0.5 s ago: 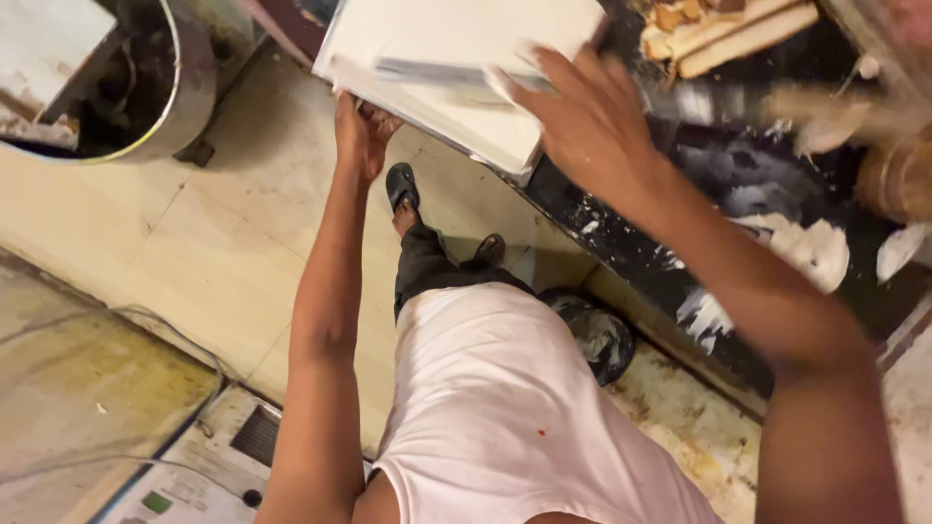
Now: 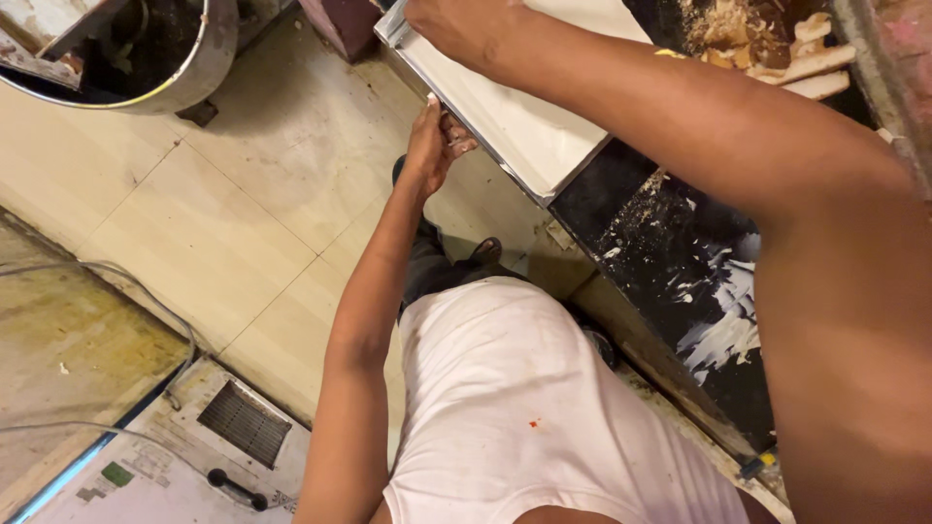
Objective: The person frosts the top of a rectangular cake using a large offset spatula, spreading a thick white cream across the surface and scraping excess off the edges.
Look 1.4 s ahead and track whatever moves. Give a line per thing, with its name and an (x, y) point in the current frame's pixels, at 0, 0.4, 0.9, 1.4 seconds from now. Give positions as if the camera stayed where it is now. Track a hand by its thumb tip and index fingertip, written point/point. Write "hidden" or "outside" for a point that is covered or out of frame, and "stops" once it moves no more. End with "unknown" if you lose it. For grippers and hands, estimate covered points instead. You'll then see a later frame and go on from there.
white frosted rectangular cake on metal tray: (521, 95) (520, 91) outside (614, 80)
long metal spatula with wooden handle: (399, 29) (472, 69) (805, 261) (745, 437)
left hand: (432, 96)/(458, 109) (427, 92)/(455, 100) (479, 134)/(497, 134) (548, 152)/(543, 147)
right hand: (441, 25)/(438, 21) (507, 71)/(515, 60) (686, 255)/(672, 240) (705, 459)/(726, 449)

